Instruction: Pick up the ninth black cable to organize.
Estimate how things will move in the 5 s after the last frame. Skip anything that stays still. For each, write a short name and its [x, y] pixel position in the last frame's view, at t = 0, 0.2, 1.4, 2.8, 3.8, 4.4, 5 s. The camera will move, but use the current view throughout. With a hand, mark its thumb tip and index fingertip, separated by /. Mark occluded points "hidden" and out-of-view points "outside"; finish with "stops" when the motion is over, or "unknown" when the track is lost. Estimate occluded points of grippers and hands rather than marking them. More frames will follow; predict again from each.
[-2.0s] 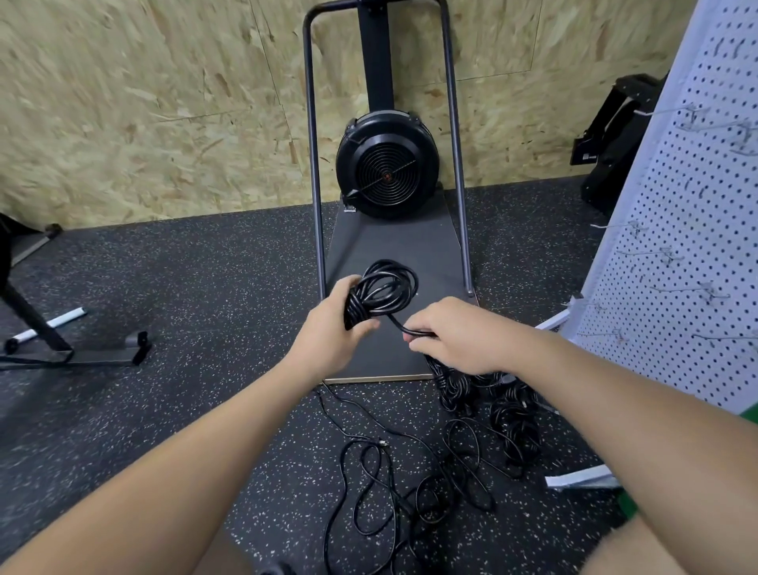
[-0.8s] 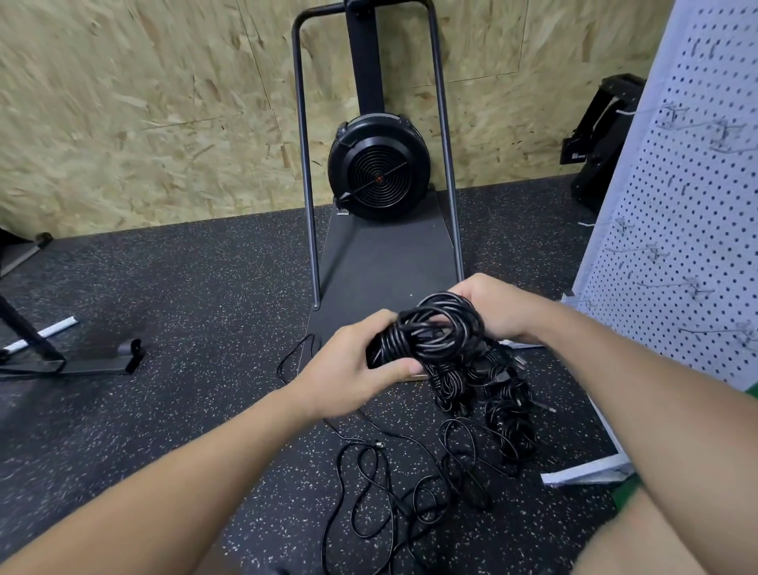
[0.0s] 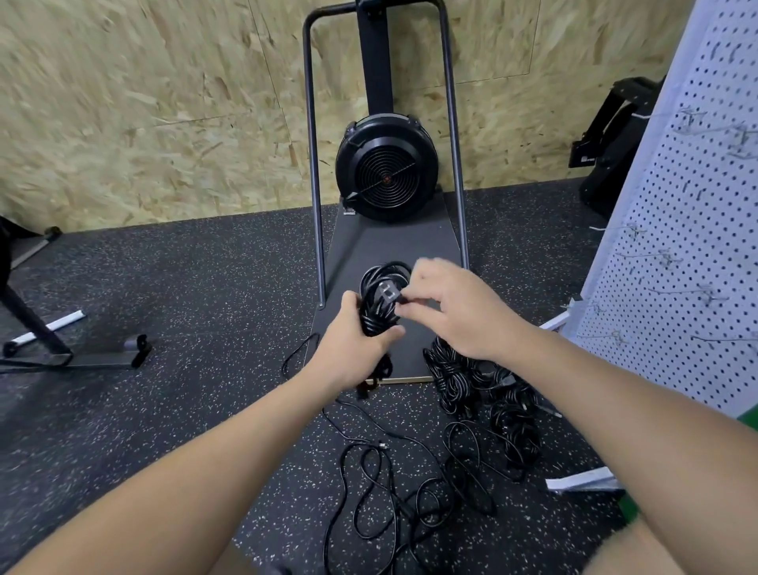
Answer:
black power cable: [379, 314] [377, 314] [373, 320] [392, 330] [392, 332] [423, 336] [405, 342]
left hand: [402, 326]/[375, 310] [396, 328]/[382, 305] [377, 293]/[375, 300] [402, 310]/[406, 295] [402, 307]/[391, 267] [434, 294]/[439, 311] [398, 295]/[423, 328]
right hand: [399, 309]/[412, 319] [395, 307]/[405, 309] [395, 289]/[410, 329] [405, 307]/[403, 311] [422, 280]/[396, 301] [439, 257]/[438, 275] [423, 294]/[428, 279]

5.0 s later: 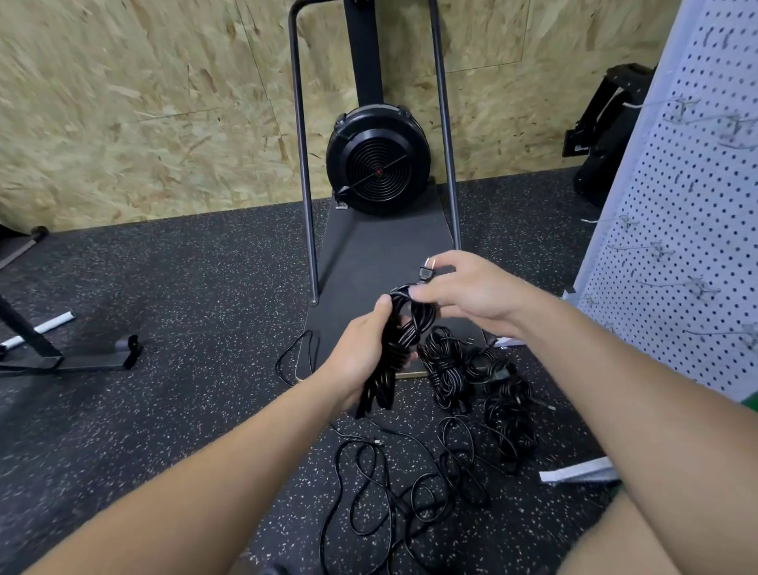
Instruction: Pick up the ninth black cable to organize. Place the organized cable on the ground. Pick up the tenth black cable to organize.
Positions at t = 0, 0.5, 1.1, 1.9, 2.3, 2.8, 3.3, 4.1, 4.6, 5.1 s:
black power cable: [396, 341] [425, 332] [409, 357] [403, 368] stops
black power cable: [403, 488] [403, 488] [403, 488] [411, 476] [397, 452] [372, 413] [358, 444] [368, 464] [377, 463] [369, 463]
left hand: [387, 294]/[413, 328] [418, 316]/[426, 334] [407, 355]/[410, 364] [399, 426]/[404, 424] [396, 415]/[398, 419] [361, 321]/[356, 335] [353, 348]/[350, 359] [354, 413]/[329, 399] [377, 450]/[368, 471] [347, 457]/[351, 471]
right hand: [411, 294]/[417, 278] [429, 306]/[437, 279] [427, 343]/[426, 330] [436, 475]/[435, 471] [415, 423]/[411, 417] [414, 345]/[415, 360] [381, 316]/[377, 316] [380, 456]/[378, 454] [383, 502]/[396, 492] [361, 487]/[363, 487]

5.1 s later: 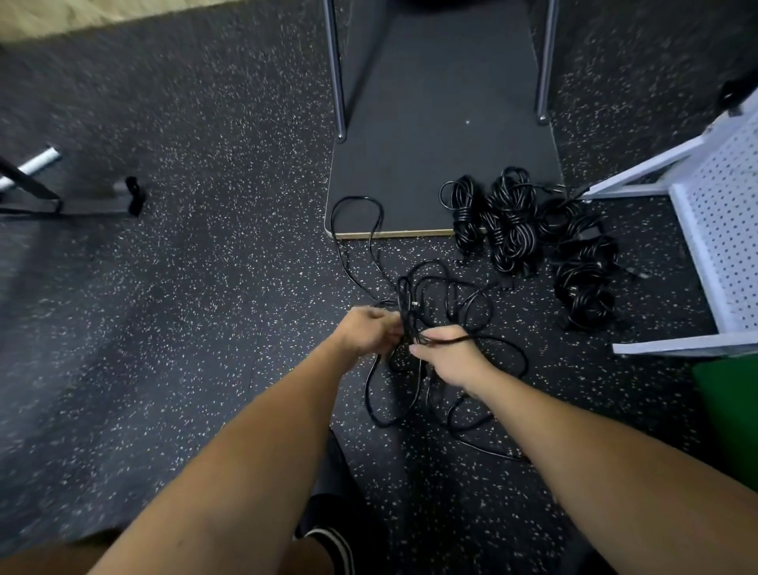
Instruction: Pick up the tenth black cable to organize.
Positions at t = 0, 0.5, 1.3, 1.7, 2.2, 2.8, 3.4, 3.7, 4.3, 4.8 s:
black power cable: [417, 326] [414, 325] [581, 254] [536, 195] [401, 73] [334, 44] [397, 74] [400, 73] [516, 73] [442, 14]
left hand: [395, 320]/[400, 334] [408, 259]/[402, 272] [606, 130]/[604, 178] [587, 100]/[592, 177] outside outside [419, 33]/[427, 63] [423, 68]/[435, 78] [547, 78]/[491, 157] [447, 40]/[429, 106]
right hand: [411, 351]/[413, 351] [424, 292]/[439, 282] outside outside [458, 208]/[425, 187] [457, 132]/[453, 161] [461, 188]/[455, 187] [488, 140]/[487, 142] [501, 140]/[554, 57] [557, 43]/[571, 78]

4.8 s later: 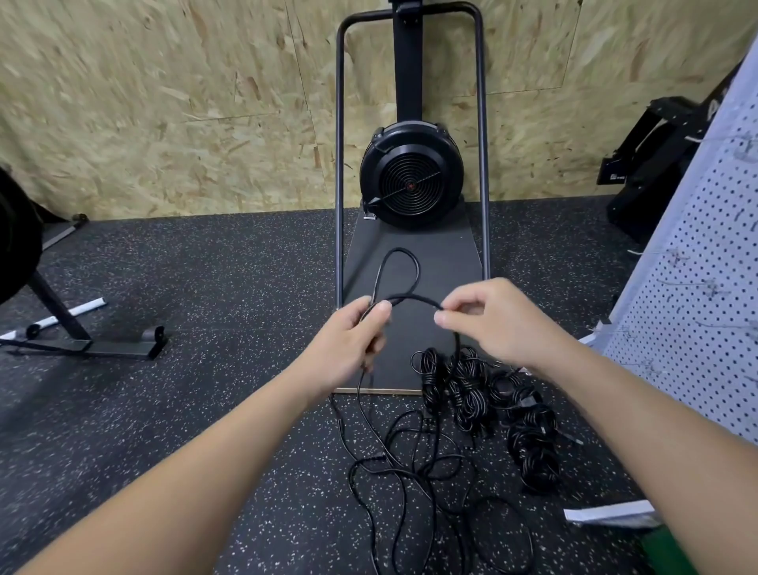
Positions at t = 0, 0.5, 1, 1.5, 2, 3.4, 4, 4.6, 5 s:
black power cable: [381, 306] [429, 333] [432, 347] [445, 338] [454, 335] [420, 336] [392, 307] [437, 326] [440, 335]
left hand: [389, 306]/[382, 330] [449, 350]/[434, 359] [456, 370]/[441, 384] [461, 342]/[477, 374] [456, 320]/[459, 373] [457, 378]/[441, 359] [429, 335]/[403, 333] [460, 349]/[436, 369] [466, 360]/[456, 372]
right hand: [437, 313]/[446, 327] [463, 267]/[476, 277] [451, 286]/[461, 313] [449, 261]/[449, 285] [470, 251]/[460, 272] [421, 322]/[447, 319] [438, 306]/[438, 312] [474, 266]/[466, 278] [467, 259]/[459, 266]

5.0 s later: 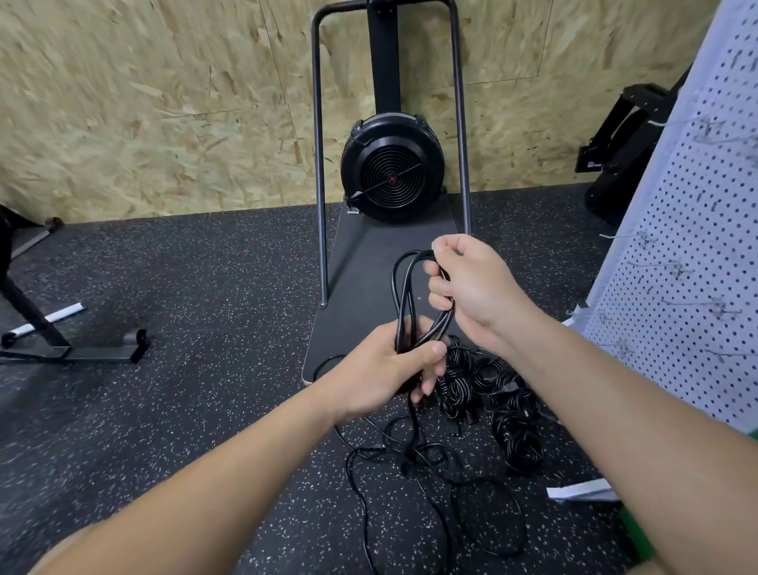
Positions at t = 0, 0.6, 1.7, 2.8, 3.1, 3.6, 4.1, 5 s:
black power cable: [415, 322] [362, 276] [377, 300] [418, 324] [417, 325] [428, 338] [431, 346] [323, 269]
left hand: [440, 346]/[432, 358] [383, 281]/[391, 299] [410, 291]/[406, 332] [442, 343]/[420, 383] [445, 347]/[412, 370] [450, 359]/[430, 379] [450, 360]/[429, 403] [338, 268]/[340, 291]
right hand: [439, 246]/[432, 254] [400, 383]/[389, 356] [389, 299]/[402, 327] [426, 265]/[437, 274] [437, 263]/[442, 266] [427, 274]/[437, 266] [420, 281]/[418, 288] [402, 361]/[410, 360]

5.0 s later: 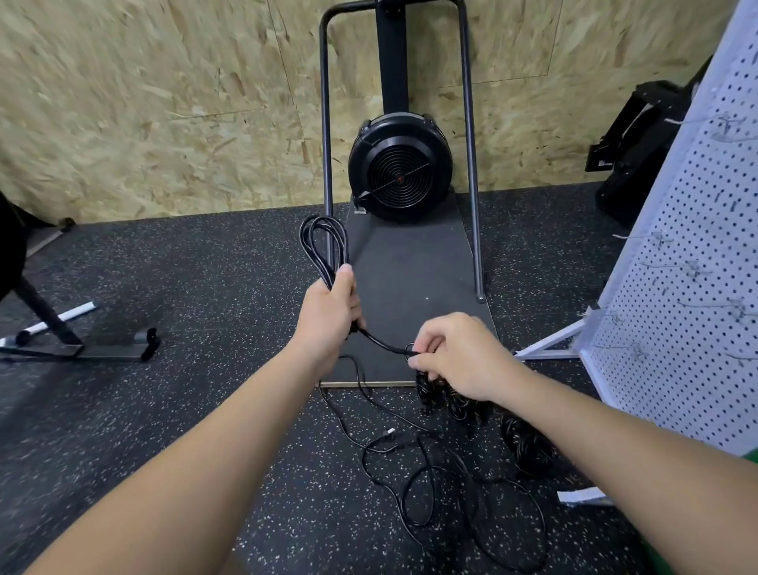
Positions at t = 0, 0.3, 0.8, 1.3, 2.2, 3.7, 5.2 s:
black power cable: [333, 270] [397, 300] [378, 302] [437, 325] [442, 329] [336, 272] [437, 322]
left hand: [348, 269]/[350, 292] [403, 278]/[413, 336] [407, 333]/[392, 335] [466, 354]/[454, 368] [467, 362]/[448, 384] [353, 274]/[349, 301] [455, 348]/[451, 361]
right hand: [412, 363]/[420, 362] [398, 320]/[430, 331] [442, 335]/[451, 343] [436, 265]/[441, 282] [444, 259]/[448, 269] [413, 342]/[414, 338] [458, 274]/[457, 283]

